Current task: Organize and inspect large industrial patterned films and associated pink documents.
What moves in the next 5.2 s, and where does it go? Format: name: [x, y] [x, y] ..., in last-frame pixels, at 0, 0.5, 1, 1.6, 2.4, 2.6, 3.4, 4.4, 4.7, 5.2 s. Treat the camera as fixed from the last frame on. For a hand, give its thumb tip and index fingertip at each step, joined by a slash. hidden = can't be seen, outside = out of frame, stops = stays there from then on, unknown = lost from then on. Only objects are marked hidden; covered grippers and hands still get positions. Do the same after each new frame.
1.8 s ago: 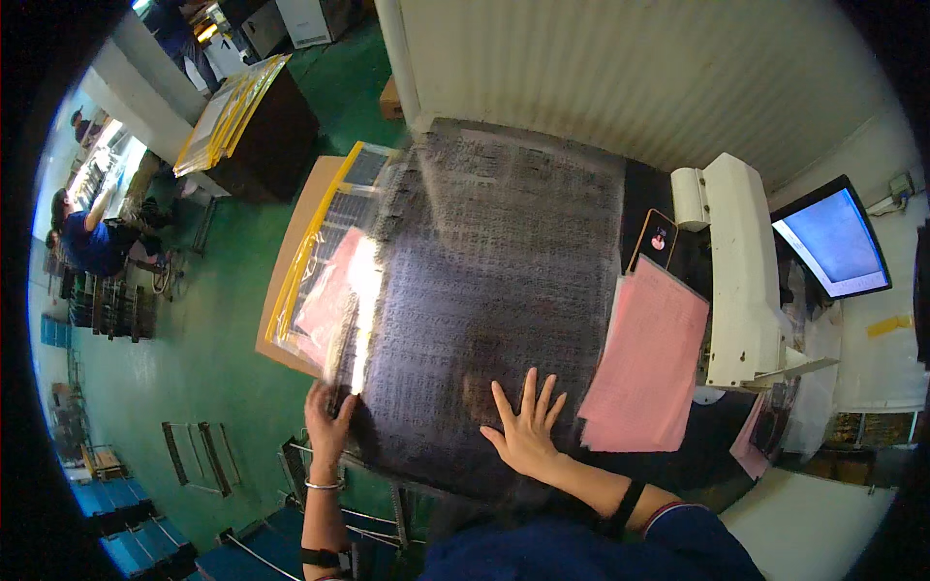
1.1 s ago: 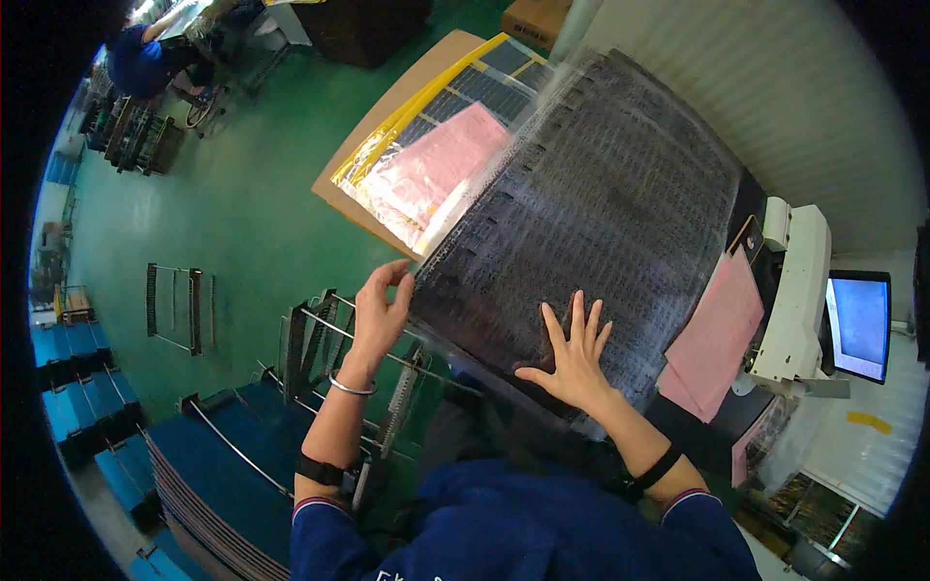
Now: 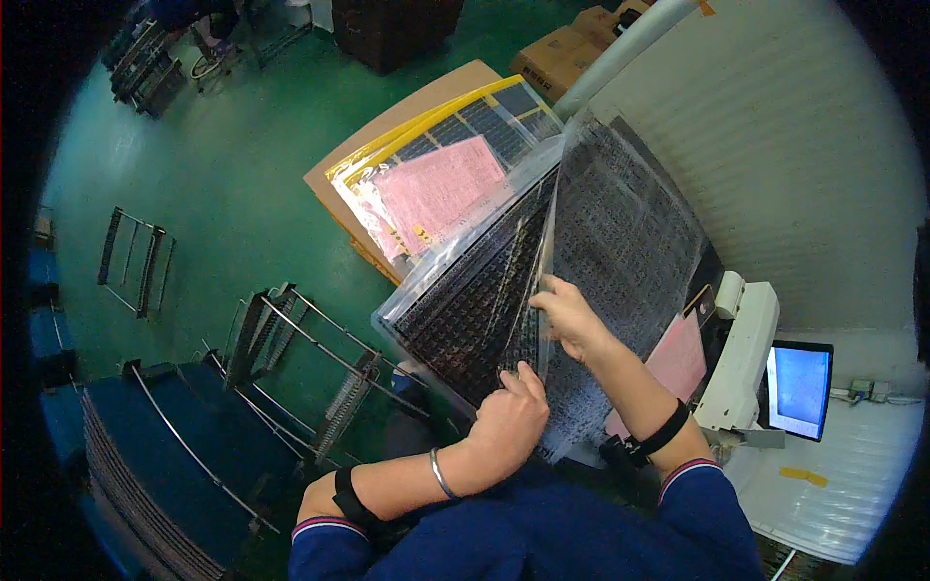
large translucent patterned film: [618, 269] [623, 274] [624, 269] [624, 297] [666, 302] [670, 303] [672, 279] [705, 527] stops
small black patterned film in clear sleeve: hidden hidden hidden [607, 212] [607, 212] [607, 212] [539, 158] [444, 218] [588, 231] [721, 359]
left hand: [518, 399]/[521, 365] [539, 424]/[514, 361] [568, 364]/[530, 318] [465, 319]/[451, 319] [487, 292]/[490, 263] [558, 287]/[567, 254] [466, 136]/[467, 110] [231, 234]/[293, 150] [296, 148]/[388, 135] [620, 323]/[622, 283]
right hand: [529, 296]/[519, 287] [577, 312]/[566, 309] [583, 306]/[550, 315] [631, 347]/[614, 348] [675, 392]/[665, 397] [681, 405]/[670, 407] [662, 373]/[648, 376] [577, 256]/[527, 242] [707, 309]/[688, 274] [788, 447]/[792, 409]

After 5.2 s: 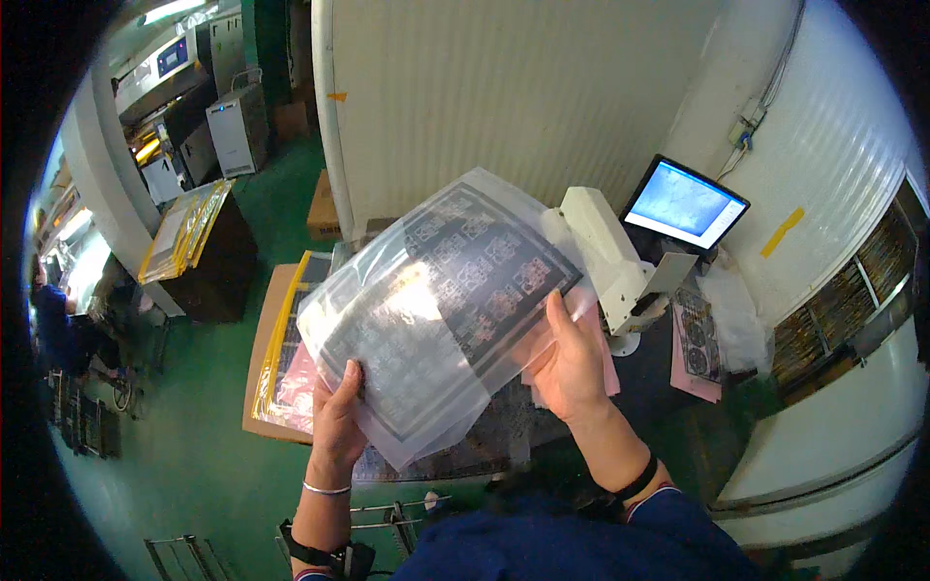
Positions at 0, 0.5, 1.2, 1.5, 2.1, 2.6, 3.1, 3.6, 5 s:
small black patterned film in clear sleeve: [450, 312] [465, 300] [509, 302] [538, 353] [433, 189] [572, 194] [562, 162] [572, 191] [361, 337]
left hand: [356, 363]/[358, 342] [359, 382]/[355, 356] [494, 367]/[404, 298] [497, 367]/[518, 309] [289, 315]/[301, 283] [513, 338]/[504, 287] [370, 347]/[371, 296] [246, 370]/[291, 293] [278, 396]/[273, 380]
right hand: [560, 293]/[534, 272] [613, 279]/[583, 257] [598, 305]/[586, 287] [608, 324]/[584, 314] [659, 254]/[622, 212] [505, 346]/[506, 264] [731, 212]/[710, 157] [717, 190]/[692, 143] [588, 332]/[590, 292]

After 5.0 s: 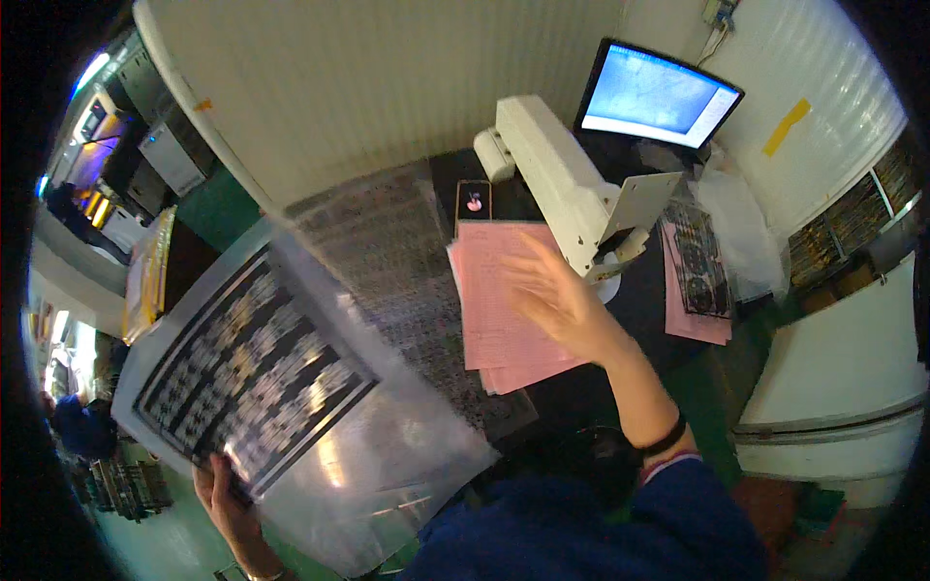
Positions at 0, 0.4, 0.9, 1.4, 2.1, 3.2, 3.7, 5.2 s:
small black patterned film in clear sleeve: [262, 378] [282, 425] [285, 429] [267, 427] [199, 430] [742, 302] [650, 309] [650, 309]
bunch of pink documents: [511, 305] [511, 305] [511, 305] [522, 318] [491, 286] [480, 301] [480, 301] [504, 342]
left hand: [214, 457]/[210, 439] [248, 460]/[241, 463] [252, 469]/[253, 474] [241, 481]/[239, 479] [220, 510]/[218, 500] [331, 418]/[331, 415] [345, 460]/[306, 461] [330, 426]/[303, 423]
right hand: [513, 318]/[513, 254] [531, 366]/[530, 335] [538, 368]/[555, 331] [571, 359]/[595, 341] [548, 302]/[551, 287] [730, 333]/[727, 333] [524, 341]/[529, 311] [541, 375]/[602, 346]

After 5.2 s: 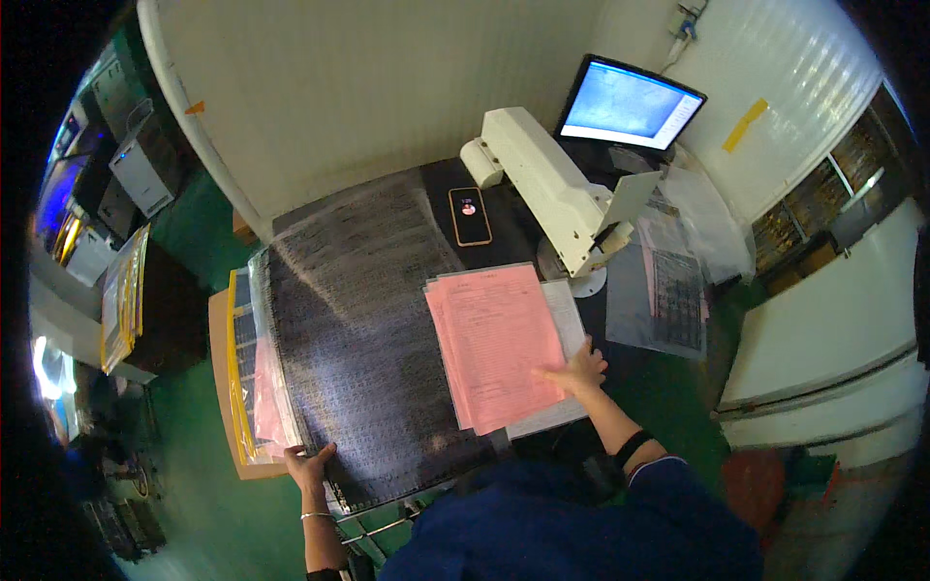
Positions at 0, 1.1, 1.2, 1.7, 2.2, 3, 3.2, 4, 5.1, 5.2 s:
bunch of pink documents: [498, 346] [621, 344] [618, 362] [552, 369] [528, 366] [544, 328] [525, 312] [457, 346] [420, 305] [436, 287]
left hand: [332, 448]/[302, 448] [326, 449]/[303, 449] [328, 446]/[304, 446] [326, 449]/[301, 449] [329, 449]/[298, 447] [480, 403]/[471, 379] [440, 391]/[441, 372] [399, 397]/[406, 381] [353, 369]/[337, 352] [341, 368]/[332, 356]
right hand: [539, 373]/[592, 339] [690, 366]/[695, 356] [681, 374]/[686, 366] [629, 381]/[630, 372] [604, 365]/[601, 350] [638, 349]/[635, 343] [628, 341]/[625, 332] [569, 371]/[558, 349] [527, 328]/[516, 309] [525, 304]/[518, 287]

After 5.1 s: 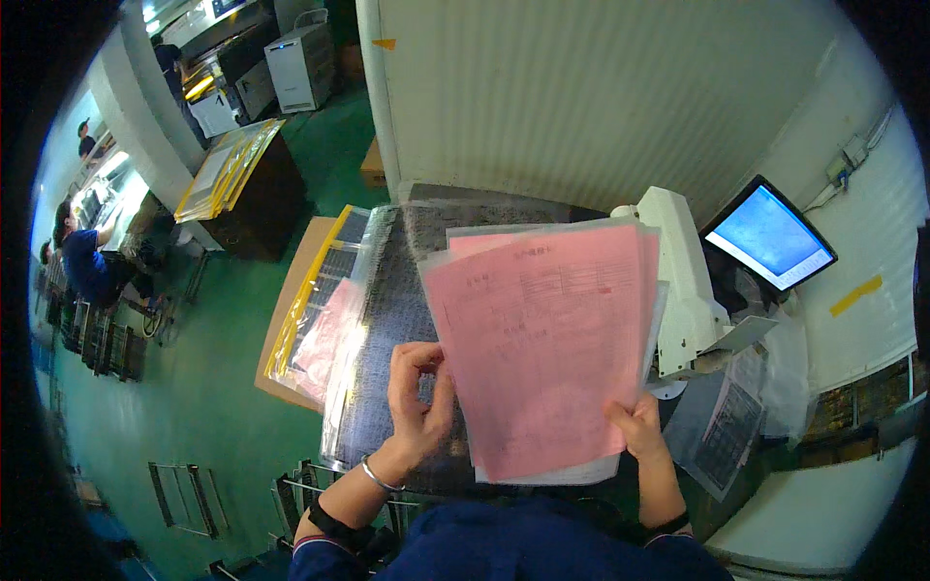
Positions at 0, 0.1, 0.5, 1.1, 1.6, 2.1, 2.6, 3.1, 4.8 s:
large translucent patterned film: [414, 320] [414, 320] [414, 320] [414, 320] [414, 320] [352, 400] [358, 398] [355, 397] [373, 398]
bunch of pink documents: [545, 352] [554, 335] [584, 307] [578, 302] stops
left hand: [451, 374]/[447, 353] [437, 366]/[434, 350] [336, 446]/[320, 433] [348, 451]/[338, 442] [354, 454]/[340, 442] [350, 456]/[353, 453] [350, 448]/[361, 450] [368, 494]/[356, 448] [382, 471]/[363, 455]
right hand: [608, 407]/[607, 386] [615, 385]/[617, 367] [629, 330]/[652, 309] [450, 479]/[439, 428] [458, 485]/[446, 429] [476, 471]/[473, 415] unknown

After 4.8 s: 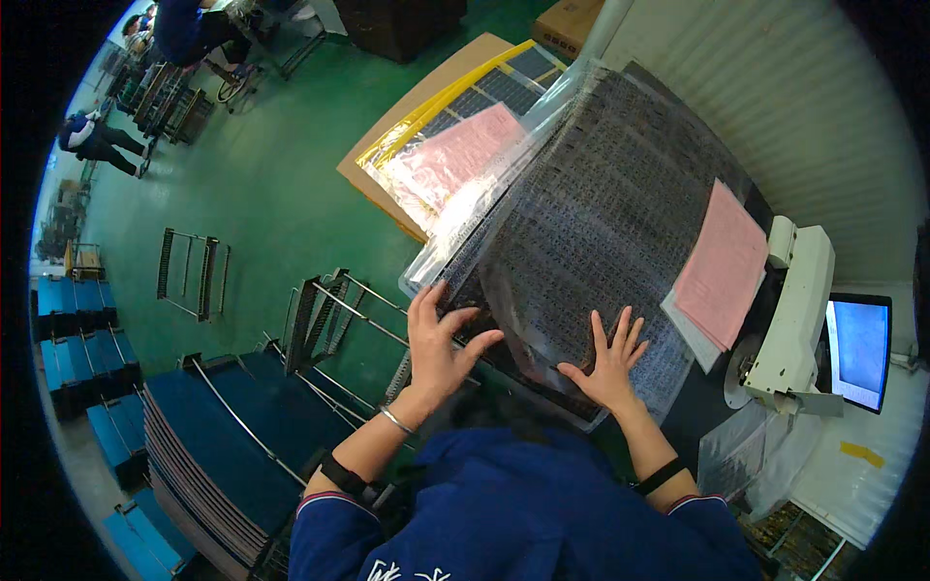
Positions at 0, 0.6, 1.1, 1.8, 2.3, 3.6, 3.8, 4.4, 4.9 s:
large translucent patterned film: [599, 247] [636, 235] [606, 227] [572, 221] [547, 202] [420, 112] [448, 137] [461, 135] [483, 101]
left hand: [482, 327]/[468, 298] [587, 399]/[580, 314] [520, 334]/[515, 317] [382, 267]/[379, 253] [401, 281]/[393, 252] [342, 195]/[333, 185] [374, 201]/[368, 203] [401, 213]/[396, 216] [540, 228]/[528, 204]

